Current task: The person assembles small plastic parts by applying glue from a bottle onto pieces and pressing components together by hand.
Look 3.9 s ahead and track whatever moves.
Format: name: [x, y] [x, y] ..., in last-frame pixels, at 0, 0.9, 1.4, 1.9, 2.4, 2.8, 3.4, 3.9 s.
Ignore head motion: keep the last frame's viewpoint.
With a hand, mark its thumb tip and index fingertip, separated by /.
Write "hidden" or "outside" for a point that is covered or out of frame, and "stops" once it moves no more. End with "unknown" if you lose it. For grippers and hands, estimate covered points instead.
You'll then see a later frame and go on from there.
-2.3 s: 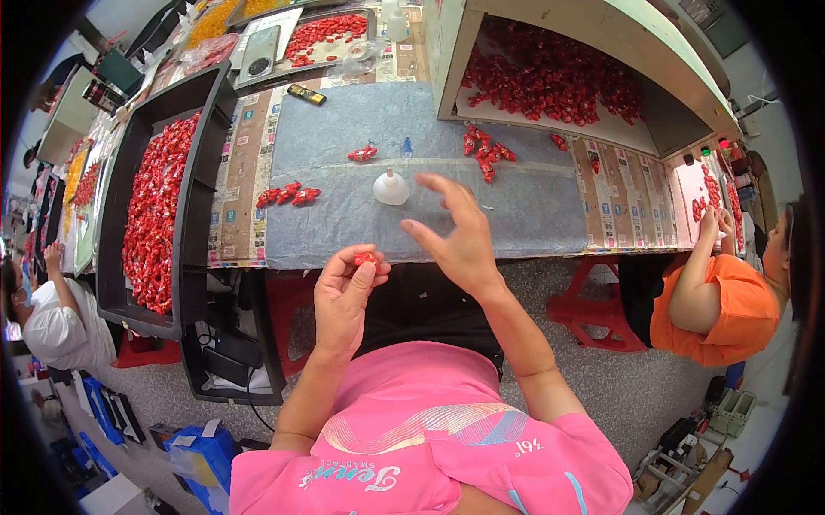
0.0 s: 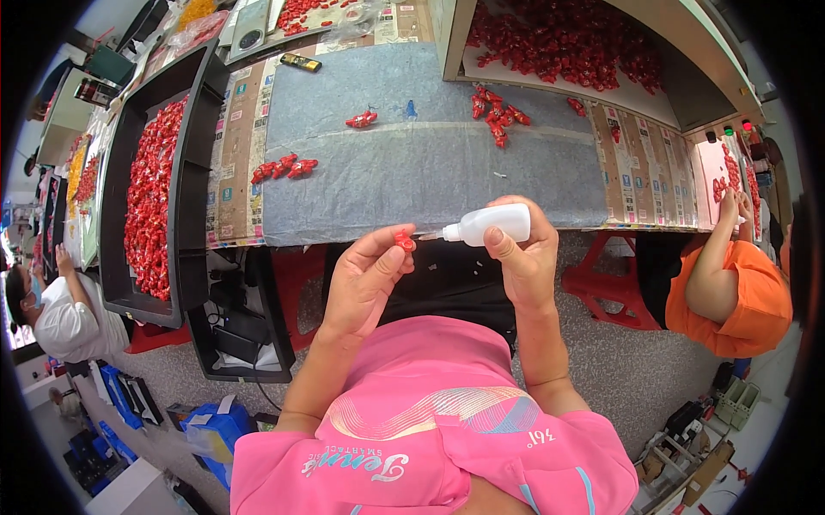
left hand: [397, 250]/[406, 228] [398, 252]/[407, 230] [403, 257]/[404, 235] [407, 260]/[402, 238] [409, 260]/[407, 238] [409, 257]/[409, 239] [411, 260]/[410, 241] [399, 258]/[392, 237]
right hand: [490, 231]/[493, 211] [489, 234]/[492, 216] [491, 239]/[493, 219] [487, 244]/[492, 222] [487, 243]/[492, 222] [486, 242]/[491, 222] [487, 243]/[492, 223] [478, 215]/[484, 198]

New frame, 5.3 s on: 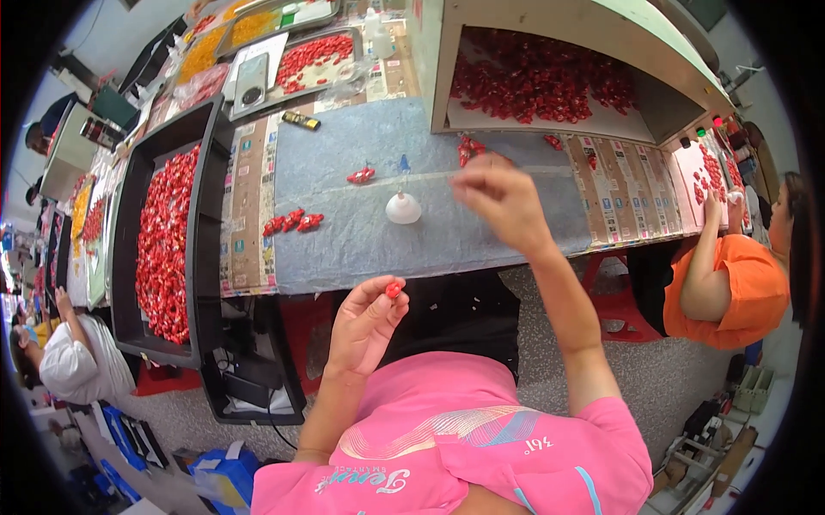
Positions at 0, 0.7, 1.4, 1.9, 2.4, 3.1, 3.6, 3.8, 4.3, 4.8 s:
red plastic toy body: [393, 290] [416, 296] [420, 302] [420, 301] [408, 300] stops
left hand: [384, 299]/[387, 282] [407, 305]/[405, 287] [413, 316]/[407, 300] [411, 313]/[405, 295] [402, 311]/[392, 291] [403, 317]/[391, 299] [397, 310]/[389, 291] [395, 309]/[388, 289] [403, 311]/[395, 293] [404, 314]/[395, 298]
right hand: [461, 192]/[456, 182] [434, 300]/[436, 280] [436, 305]/[437, 288] [435, 306]/[436, 288] [431, 305]/[426, 289] [424, 307]/[422, 297] [425, 306]/[421, 293] [430, 302]/[425, 286] [429, 301]/[424, 292] [428, 306]/[424, 297]

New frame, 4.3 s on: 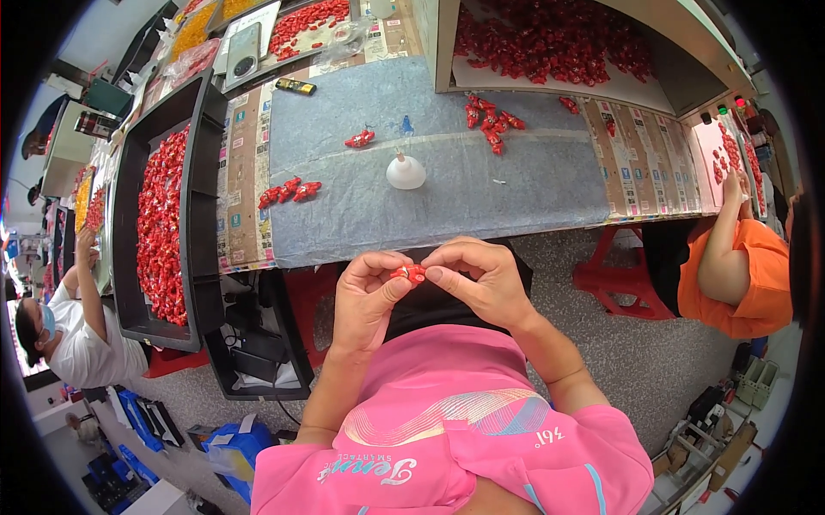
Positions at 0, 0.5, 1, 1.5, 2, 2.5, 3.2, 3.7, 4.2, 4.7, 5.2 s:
white glue bottle: [406, 171] [406, 171] [406, 171] [406, 171] [406, 171] [406, 171] [406, 171] [406, 171] [406, 171] [406, 171] [424, 194]
red plastic toy body: [410, 273] [408, 276] [408, 278] [405, 277] [407, 275] [404, 268] [402, 262] [329, 211] [318, 202] stops
red plastic toy body: [495, 143] [495, 143] [495, 143] [495, 143] [495, 143] [495, 143] [495, 143] [495, 143] [471, 174] [422, 274] [379, 255]
left hand: [406, 284]/[397, 265] [407, 287]/[398, 270] [405, 290]/[394, 273] [405, 290]/[392, 270] [403, 287]/[394, 269] [398, 280]/[390, 260] [397, 273]/[388, 254] [331, 220]/[319, 211] [337, 226]/[327, 215] [420, 283]/[417, 268] [375, 265]/[379, 246]
right hand: [434, 274]/[428, 263] [433, 278]/[429, 269] [430, 280]/[427, 271] [430, 282]/[425, 271] [428, 280]/[424, 271] [424, 273]/[420, 264] [419, 266]/[414, 254] [479, 179]/[481, 164] [482, 186]/[491, 170] [432, 271]/[437, 238] [416, 216]/[417, 175]

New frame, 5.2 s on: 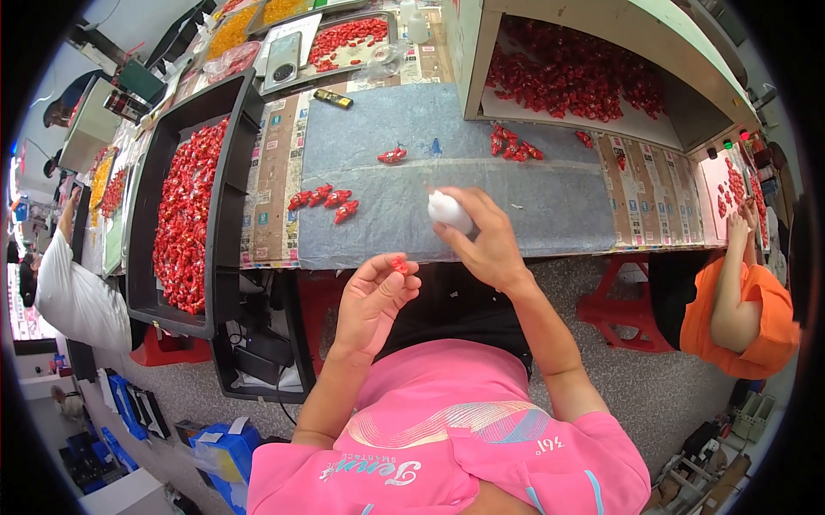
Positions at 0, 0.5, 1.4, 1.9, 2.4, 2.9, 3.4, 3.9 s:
white glue bottle: [449, 211] [509, 260] [501, 258] [501, 259] [500, 259] [502, 263] stops
red plastic toy body: [401, 265] [418, 267] [424, 272] stops
left hand: [397, 274]/[401, 257] [412, 274]/[415, 256] [415, 279]/[422, 260] [415, 280]/[423, 261] [415, 282]/[422, 263] [422, 286]/[423, 269] stops
right hand: [439, 231]/[443, 194] [497, 275]/[506, 246] [494, 266]/[498, 247] [494, 265]/[497, 249] [495, 264]/[497, 250] [495, 272]/[499, 253] stops

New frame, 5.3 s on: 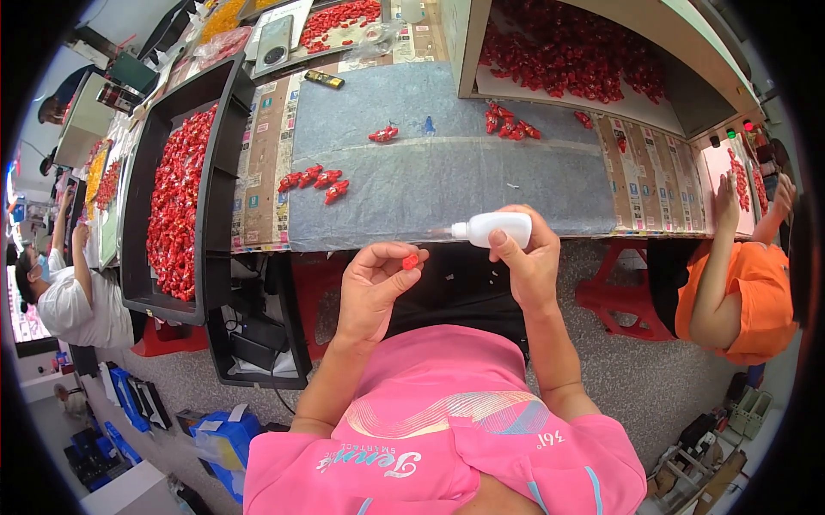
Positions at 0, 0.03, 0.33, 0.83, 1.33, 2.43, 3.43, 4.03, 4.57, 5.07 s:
white glue bottle: [498, 230] [495, 226] [468, 207] [471, 246] [467, 225] [436, 156] stops
red plastic toy body: [411, 260] [410, 261] [398, 260] [385, 251] [386, 248] [398, 262] [416, 254] [426, 259] [434, 261] [436, 267]
left hand: [417, 274]/[409, 254] [416, 274]/[407, 255] [408, 270]/[392, 255] [395, 263]/[376, 248] [395, 262]/[380, 245] [403, 266]/[394, 259] [416, 264]/[411, 246] [429, 270]/[418, 254] [435, 267]/[427, 258] [434, 271]/[428, 267]
right hand: [491, 237]/[495, 220] [490, 233]/[494, 215] [463, 217]/[471, 195] [470, 252]/[472, 239] [467, 230]/[468, 216] [498, 76]/[488, 70] [444, 258]/[439, 248] [446, 263]/[445, 254] [448, 264]/[449, 259] [450, 269]/[449, 265]

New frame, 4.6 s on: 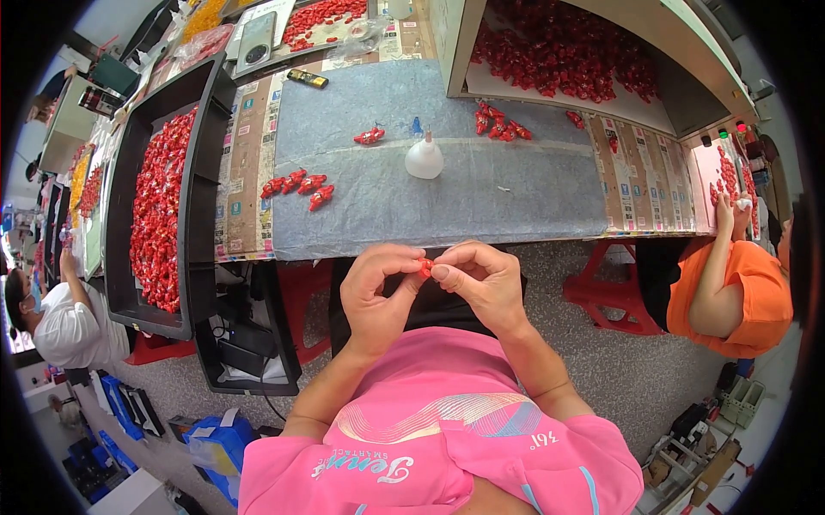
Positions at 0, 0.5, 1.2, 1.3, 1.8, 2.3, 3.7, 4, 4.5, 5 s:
red plastic toy body: [424, 268] [426, 274] [428, 276] [429, 276] [428, 279] [426, 276] [415, 273] [415, 271] [372, 218] [346, 190]
left hand: [424, 274]/[416, 266] [424, 278]/[418, 275] [422, 286]/[415, 278] [423, 288]/[414, 280] [424, 290]/[414, 284] [422, 289]/[411, 282] [409, 285]/[397, 271] [410, 281]/[398, 267] [373, 230]/[363, 214] [340, 203]/[337, 192]

